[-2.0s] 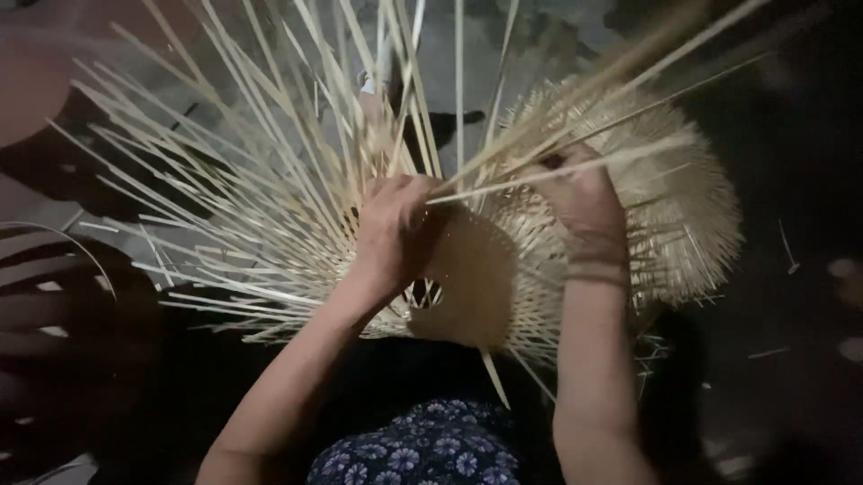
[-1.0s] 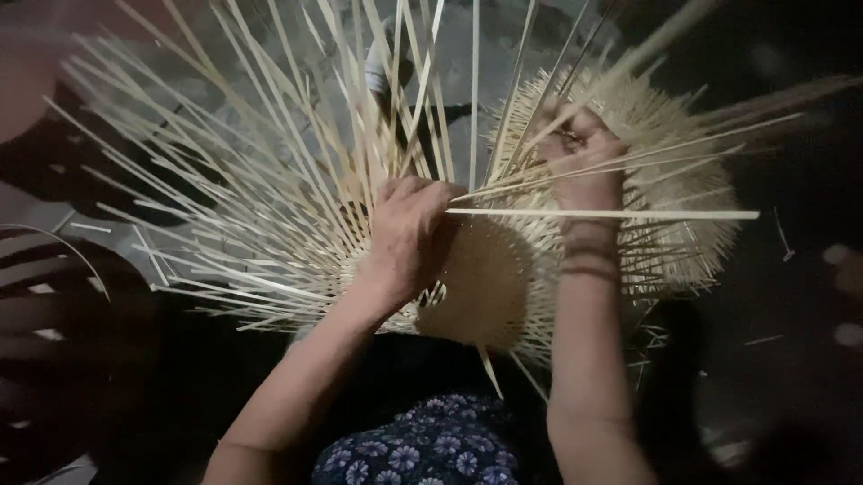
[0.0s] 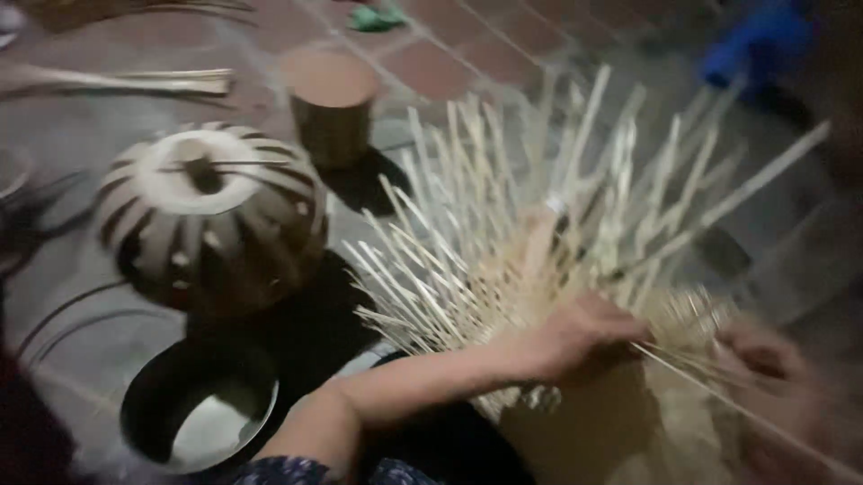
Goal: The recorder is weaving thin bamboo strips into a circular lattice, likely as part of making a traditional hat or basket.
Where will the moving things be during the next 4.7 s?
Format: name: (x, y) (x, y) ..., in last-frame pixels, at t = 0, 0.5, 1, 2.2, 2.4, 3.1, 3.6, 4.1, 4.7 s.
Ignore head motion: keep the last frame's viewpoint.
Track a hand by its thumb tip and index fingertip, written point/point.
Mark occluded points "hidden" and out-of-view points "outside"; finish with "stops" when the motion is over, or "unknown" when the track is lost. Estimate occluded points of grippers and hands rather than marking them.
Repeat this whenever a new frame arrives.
circular woven bamboo lattice with long loose strips: (553, 370) (556, 376) (585, 381) (596, 390) (591, 391) (595, 391) (604, 392) stops
left hand: (634, 353)/(643, 347) (632, 359)/(654, 355) (646, 342)/(634, 342) (659, 367)/(668, 361) (663, 382)/(676, 382) (659, 368)/(664, 358) (640, 340)/(633, 334) (652, 377)/(643, 356) (650, 379)/(672, 379)
right hand: (728, 355)/(735, 343) (660, 330)/(665, 327) (744, 353)/(745, 343) (735, 347)/(744, 343) (672, 341)/(696, 326) (718, 333)/(745, 310) (760, 359)/(768, 323) (750, 347)/(772, 352) (720, 341)/(754, 342)

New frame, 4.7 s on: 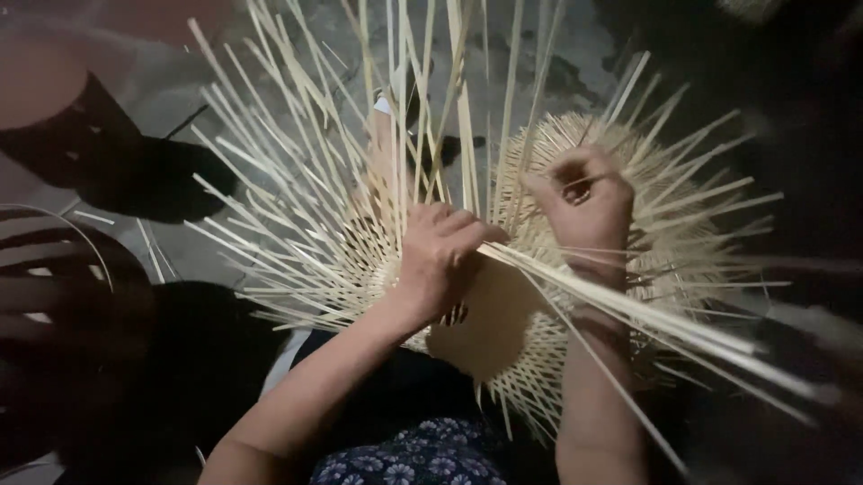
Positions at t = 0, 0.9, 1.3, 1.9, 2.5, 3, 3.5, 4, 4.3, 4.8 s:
left hand: (486, 244)/(499, 235) (486, 237)/(485, 233) (488, 234)/(491, 233) (480, 232)/(478, 226) (499, 244)/(500, 243) (494, 243)/(504, 236) (479, 218)/(470, 218) (479, 232)/(482, 226) (490, 234)/(494, 234) (475, 213)/(473, 218)
right hand: (523, 180)/(549, 166) (544, 165)/(562, 147) (518, 190)/(524, 169) (531, 170)/(547, 137) (519, 183)/(548, 180) (491, 198)/(507, 185) (550, 220)/(546, 211) (532, 177)/(539, 169) (490, 196)/(502, 169) (545, 201)/(528, 185)

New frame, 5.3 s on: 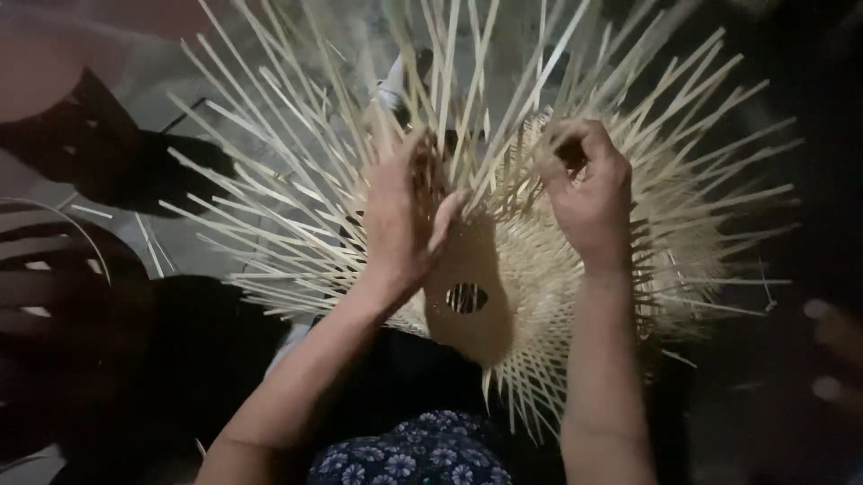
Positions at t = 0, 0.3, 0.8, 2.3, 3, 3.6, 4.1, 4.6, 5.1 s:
circular woven bamboo lattice with long loose strips: (467, 269) (503, 210) (435, 249) (415, 262) (410, 257) (417, 265) (419, 266) (414, 259) (405, 263)
left hand: (463, 192)/(431, 145) (507, 116)/(479, 114) (485, 173)/(470, 160) (483, 192)/(488, 188) (476, 209)/(473, 204) (473, 230)/(485, 217) (472, 230)/(480, 224) (469, 209)/(456, 211) (461, 226)/(467, 215)
right hand: (541, 150)/(544, 143) (623, 137)/(629, 106) (581, 172)/(600, 157) (526, 181)/(533, 167) (526, 185)/(531, 185) (541, 177)/(576, 154) (502, 197)/(512, 188) (530, 207)/(529, 190) (529, 176)/(533, 170)

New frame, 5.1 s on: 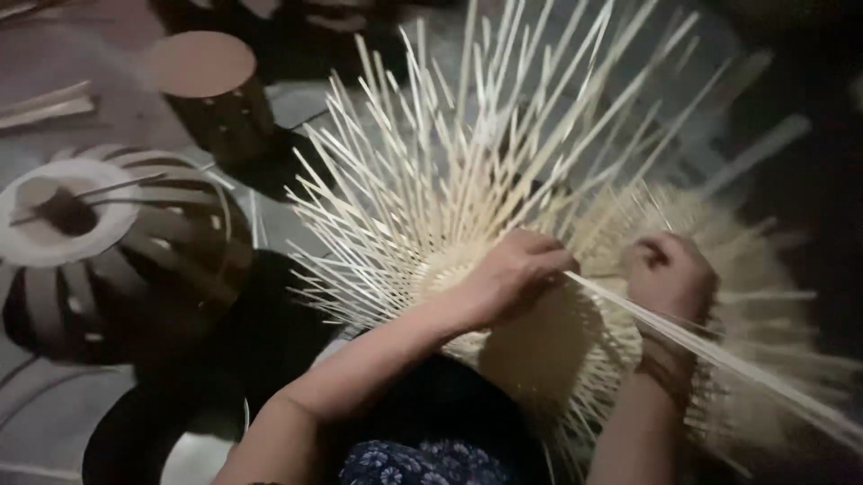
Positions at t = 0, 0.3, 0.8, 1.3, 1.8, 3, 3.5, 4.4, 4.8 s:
circular woven bamboo lattice with long loose strips: (488, 299) (485, 289) (486, 301) (505, 305) (498, 310) (493, 299) (493, 297) (501, 305) (503, 305)
left hand: (558, 280)/(568, 272) (558, 271)/(572, 267) (569, 291)/(578, 284) (569, 276)/(565, 272) (566, 285)/(577, 279) (579, 269)/(573, 266) (573, 263)/(570, 260) (558, 281)/(551, 256) (559, 284)/(562, 270)
right hand: (633, 249)/(637, 243) (628, 250)/(634, 249) (618, 256)/(624, 256) (641, 246)/(653, 234) (640, 247)/(652, 239) (627, 268)/(639, 264) (626, 252)/(638, 237) (643, 258)/(658, 254) (597, 266)/(615, 262)

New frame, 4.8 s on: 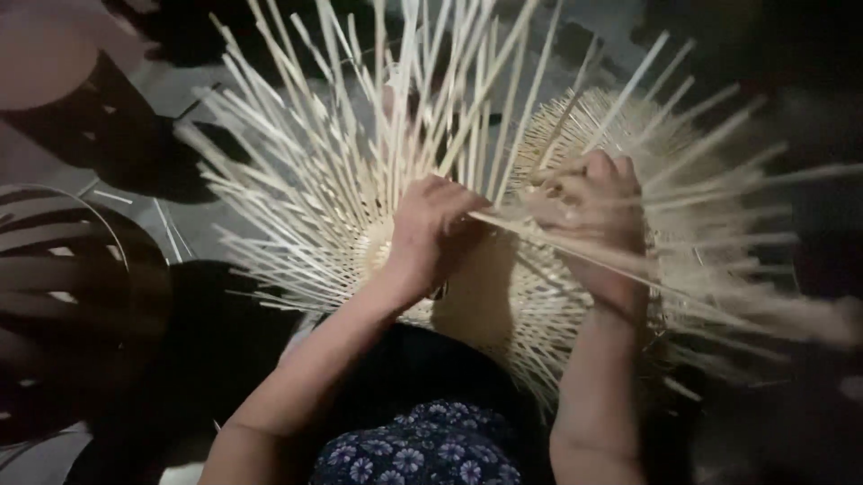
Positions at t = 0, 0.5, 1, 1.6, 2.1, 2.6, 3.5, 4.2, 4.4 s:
circular woven bamboo lattice with long loose strips: (437, 263) (431, 263) (448, 264) (451, 268) (459, 275) (461, 265) (448, 259) stops
left hand: (488, 227)/(485, 212) (495, 222)/(482, 213) (491, 225)/(481, 216) (466, 239)/(481, 208) (463, 239)/(476, 218) (495, 228)/(500, 212) (486, 212)/(485, 208) (497, 237)/(508, 229) (497, 219)/(498, 215)
right hand: (521, 200)/(537, 191) (544, 216)/(546, 203) (608, 163)/(611, 153) (569, 171)/(584, 159) (554, 174)/(569, 166) (547, 191)/(576, 169) (566, 214)/(571, 191) (555, 177)/(572, 174) (547, 174)/(572, 167)

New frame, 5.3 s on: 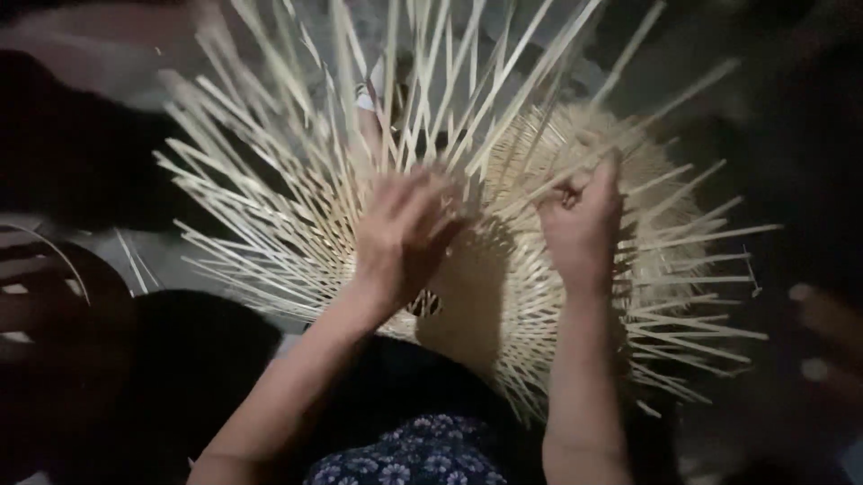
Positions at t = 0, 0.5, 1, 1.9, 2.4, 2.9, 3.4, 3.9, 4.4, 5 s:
left hand: (468, 213)/(453, 175) (485, 240)/(466, 194) (483, 236)/(482, 217) (491, 236)/(479, 234) (487, 251)/(492, 243) (491, 244)/(488, 242) (494, 237)/(483, 239) (491, 236)/(494, 232) (493, 241)/(500, 239) (491, 233)/(482, 233)
right hand: (531, 178)/(573, 137) (552, 185)/(557, 180) (579, 184)/(586, 171) (595, 234)/(583, 235) (547, 189)/(561, 182) (506, 207)/(521, 199) (548, 185)/(563, 155) (557, 191)/(563, 190) (553, 193)/(562, 191) (550, 209)/(563, 209)

